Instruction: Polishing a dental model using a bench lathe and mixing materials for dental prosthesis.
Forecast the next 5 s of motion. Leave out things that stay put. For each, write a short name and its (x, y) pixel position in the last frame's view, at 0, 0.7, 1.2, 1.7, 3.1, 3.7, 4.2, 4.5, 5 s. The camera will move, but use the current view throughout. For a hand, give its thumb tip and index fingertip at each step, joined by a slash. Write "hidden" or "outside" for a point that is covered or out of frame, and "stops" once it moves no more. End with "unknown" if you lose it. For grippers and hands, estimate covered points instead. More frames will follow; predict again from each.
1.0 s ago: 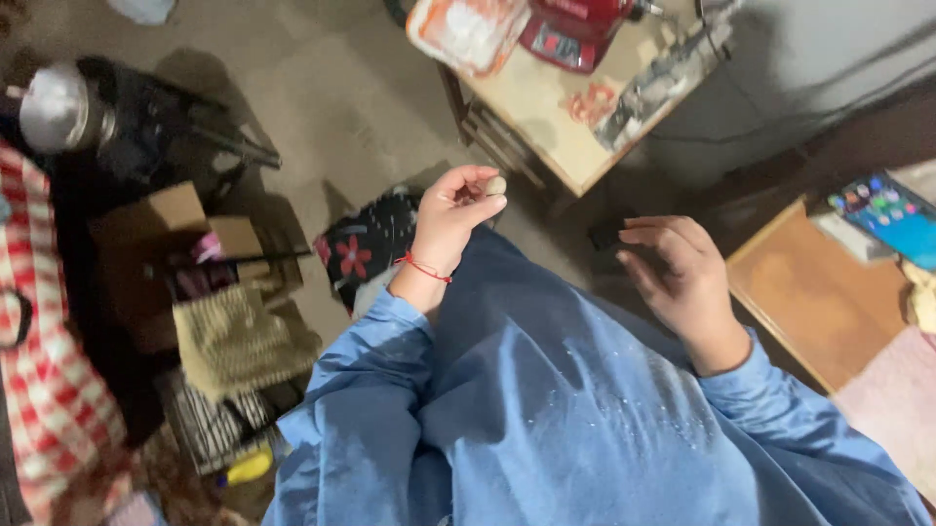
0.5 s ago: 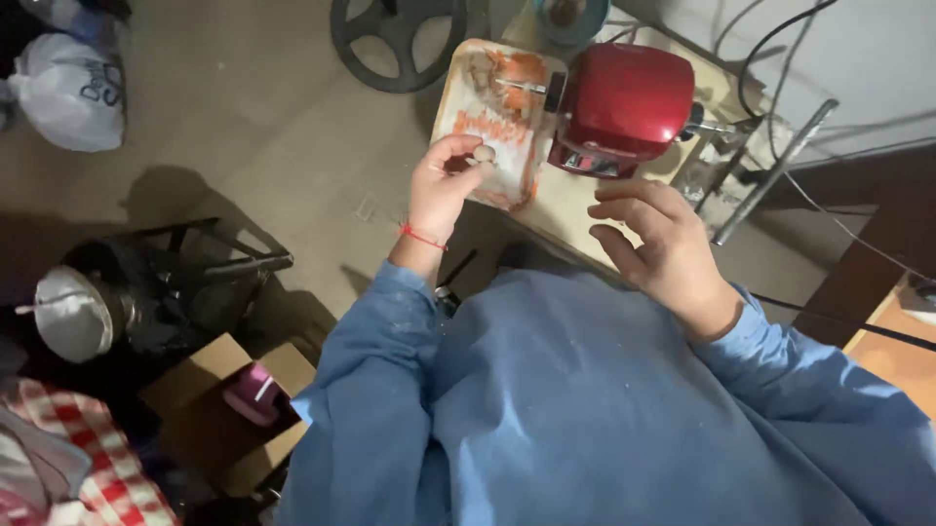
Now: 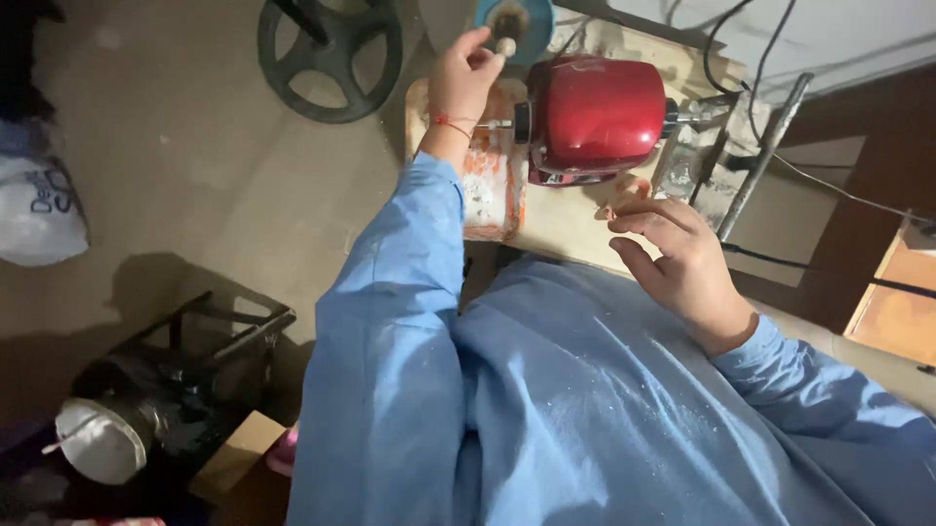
left hand: (498, 55)/(490, 35) (619, 293)/(622, 282) outside outside outside outside outside outside outside
right hand: (613, 237)/(614, 226) (747, 333)/(756, 327) outside outside outside outside outside outside outside

